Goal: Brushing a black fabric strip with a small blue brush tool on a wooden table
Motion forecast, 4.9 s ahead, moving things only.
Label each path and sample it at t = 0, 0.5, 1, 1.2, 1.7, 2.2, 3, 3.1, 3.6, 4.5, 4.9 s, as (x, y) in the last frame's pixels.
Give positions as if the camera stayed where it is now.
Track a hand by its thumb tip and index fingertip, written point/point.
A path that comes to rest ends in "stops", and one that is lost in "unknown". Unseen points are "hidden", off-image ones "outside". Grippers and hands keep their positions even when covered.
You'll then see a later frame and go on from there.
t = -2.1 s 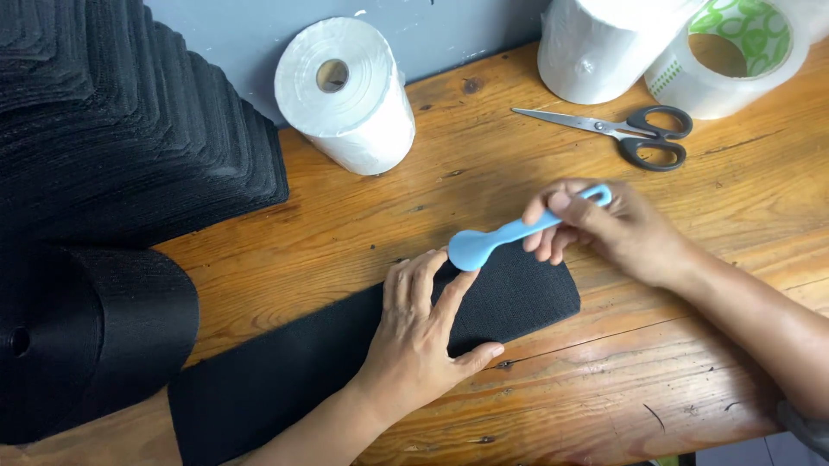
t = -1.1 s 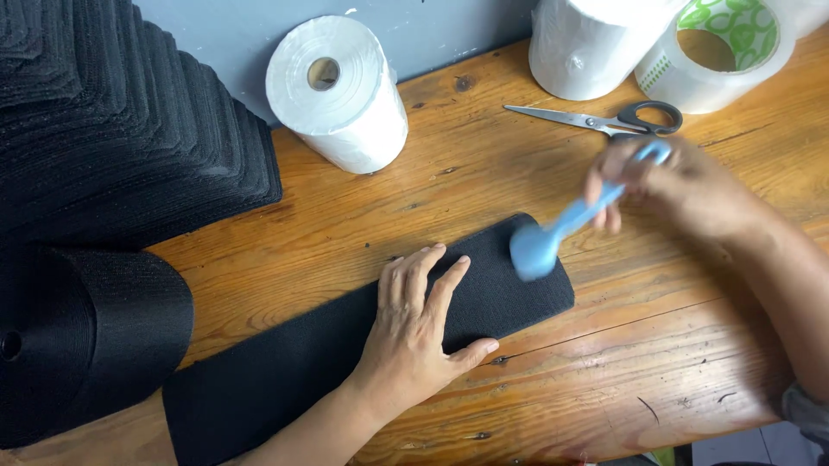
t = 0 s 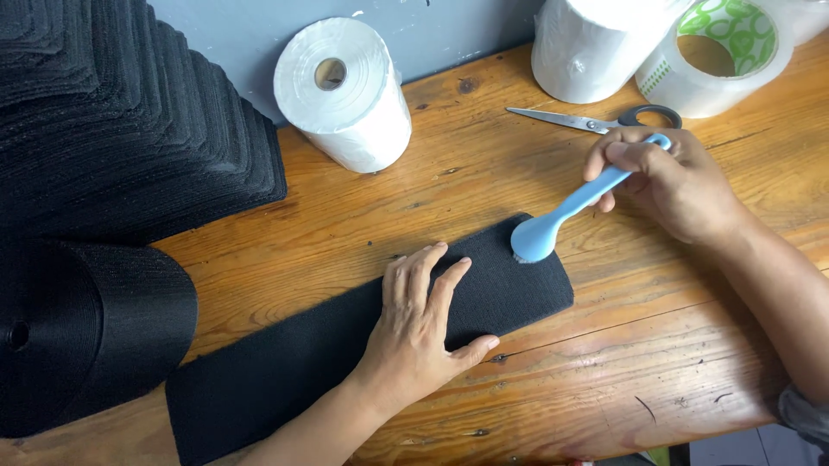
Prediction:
small light blue brush: (586, 198) (610, 181) (572, 212) (576, 209) (611, 174) (597, 208) (568, 223) (564, 241) (576, 244) (596, 158) (618, 221)
black fabric strip: (369, 338) (371, 345) (364, 344) (362, 344) (395, 323) stops
left hand: (497, 336)/(465, 263) (503, 338)/(471, 262) (481, 345)/(456, 267) (478, 342)/(457, 270) (517, 322)/(494, 246) (508, 327)/(492, 254) stops
right hand: (610, 155)/(589, 180) (647, 141)/(621, 165) (598, 172)/(578, 197) (604, 170)/(581, 194) (652, 135)/(623, 153) (615, 163)/(598, 195) (594, 180)/(576, 217) (581, 200)/(569, 238) (588, 202)/(583, 240) (638, 114)/(607, 144) (620, 156)/(622, 207)

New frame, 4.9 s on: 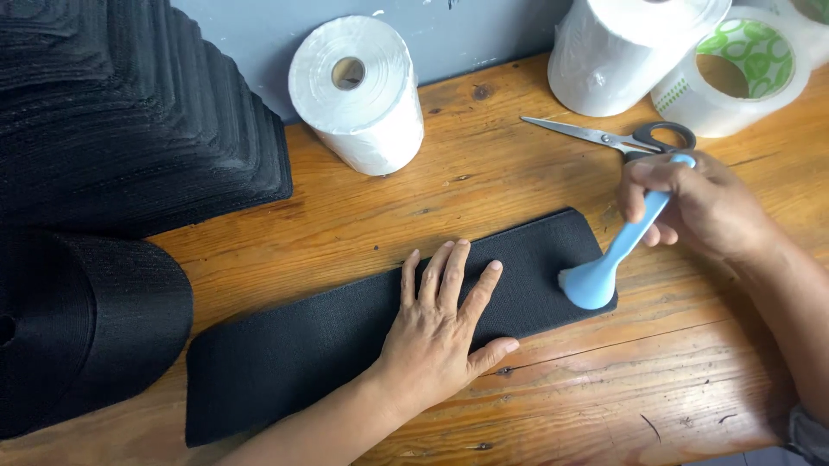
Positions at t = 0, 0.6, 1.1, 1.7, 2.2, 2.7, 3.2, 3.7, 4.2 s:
small light blue brush: (630, 236) (650, 172) (624, 185) (636, 179) (630, 234) (634, 206) (640, 179) (626, 224) (633, 160)
right hand: (635, 170)/(635, 221) (693, 120)/(661, 156) (662, 132)/(632, 170) (673, 130)/(644, 165) (639, 170)/(631, 220) (660, 137)/(641, 187) (677, 122)/(646, 166) (642, 169)/(626, 213) (688, 110)/(645, 146)

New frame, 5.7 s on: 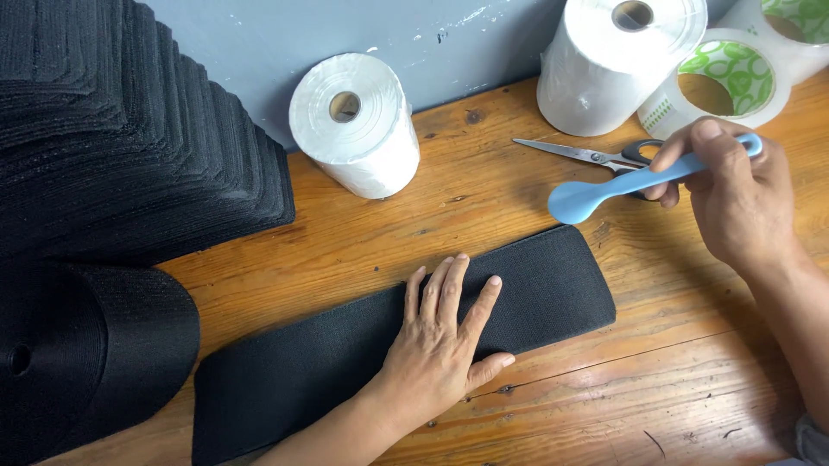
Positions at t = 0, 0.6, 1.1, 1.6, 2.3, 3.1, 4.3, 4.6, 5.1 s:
small light blue brush: (648, 177) (650, 185) (643, 182) (657, 202) (643, 181) (605, 237) (711, 217) (682, 231) (665, 251)
right hand: (698, 125)/(654, 167) (702, 120)/(654, 172) (699, 118)/(647, 170) (698, 127)/(673, 182) (695, 115)/(652, 165) (629, 173)/(608, 225) (719, 133)/(708, 191) (578, 240)/(568, 217) (558, 263)/(555, 225)

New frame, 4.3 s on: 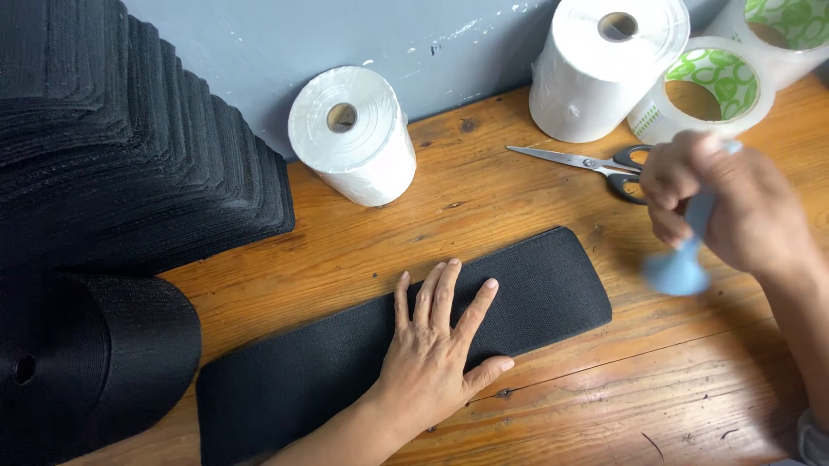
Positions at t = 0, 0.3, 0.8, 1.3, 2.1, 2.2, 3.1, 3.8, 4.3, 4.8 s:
small light blue brush: (697, 220) (671, 234) (656, 255) (657, 251) (695, 225) (695, 224) (698, 226) (709, 224) (736, 214) (696, 226)
black fabric strip: (400, 348) (401, 349) (402, 348) (404, 346) (438, 320) stops
left hand: (512, 361)/(493, 282) (513, 361)/(493, 281) (514, 363)/(495, 283) (512, 362)/(495, 281) (499, 352)/(487, 274) (495, 351)/(486, 273) (507, 355)/(499, 278) (506, 353)/(499, 279) stops
right hand: (700, 139)/(694, 195) (570, 246)/(561, 223) (552, 268)/(549, 230) (564, 249)/(553, 234) (596, 216)/(598, 208) (596, 216)/(603, 210) (596, 221)/(589, 204) (600, 216)/(601, 200) (627, 201)/(624, 182) (591, 230)/(584, 207)

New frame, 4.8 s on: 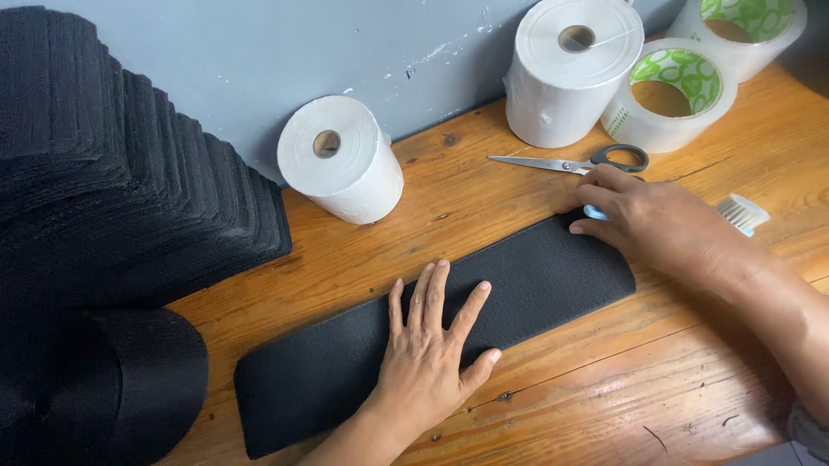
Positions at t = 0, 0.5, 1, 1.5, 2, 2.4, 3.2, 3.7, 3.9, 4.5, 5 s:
small light blue brush: (674, 216) (673, 215) (673, 215) (693, 156) (575, 221) (622, 183) (634, 173) (635, 173) (639, 173) (648, 169) (654, 164)
left hand: (497, 351)/(487, 283) (500, 352)/(487, 284) (500, 351)/(504, 290) stops
right hand: (575, 228)/(567, 207) (576, 228)/(565, 208) (575, 227)/(564, 209) (739, 90)/(678, 154) (576, 204)/(553, 227) (626, 147)/(610, 181) (642, 133)/(631, 149) (637, 133)/(624, 152) (641, 132)/(628, 147) (648, 128)/(634, 138) (663, 122)/(643, 132)

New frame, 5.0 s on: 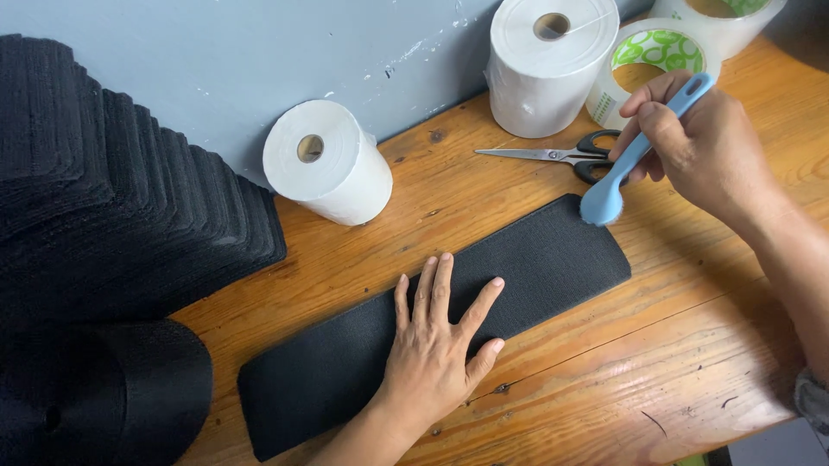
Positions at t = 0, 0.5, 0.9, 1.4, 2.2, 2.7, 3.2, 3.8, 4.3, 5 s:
small light blue brush: (641, 148) (668, 141) (579, 207) (585, 202) (612, 170) (595, 198) (626, 158) (609, 171) (588, 215) (657, 181)
right hand: (647, 105)/(628, 116) (676, 92)/(646, 105) (577, 172)/(568, 190) (591, 171)/(577, 180) (627, 136)/(610, 143) (596, 171)/(577, 184) (631, 124)/(618, 138) (627, 145)/(611, 150) (585, 193)/(567, 215) (639, 145)/(626, 164)

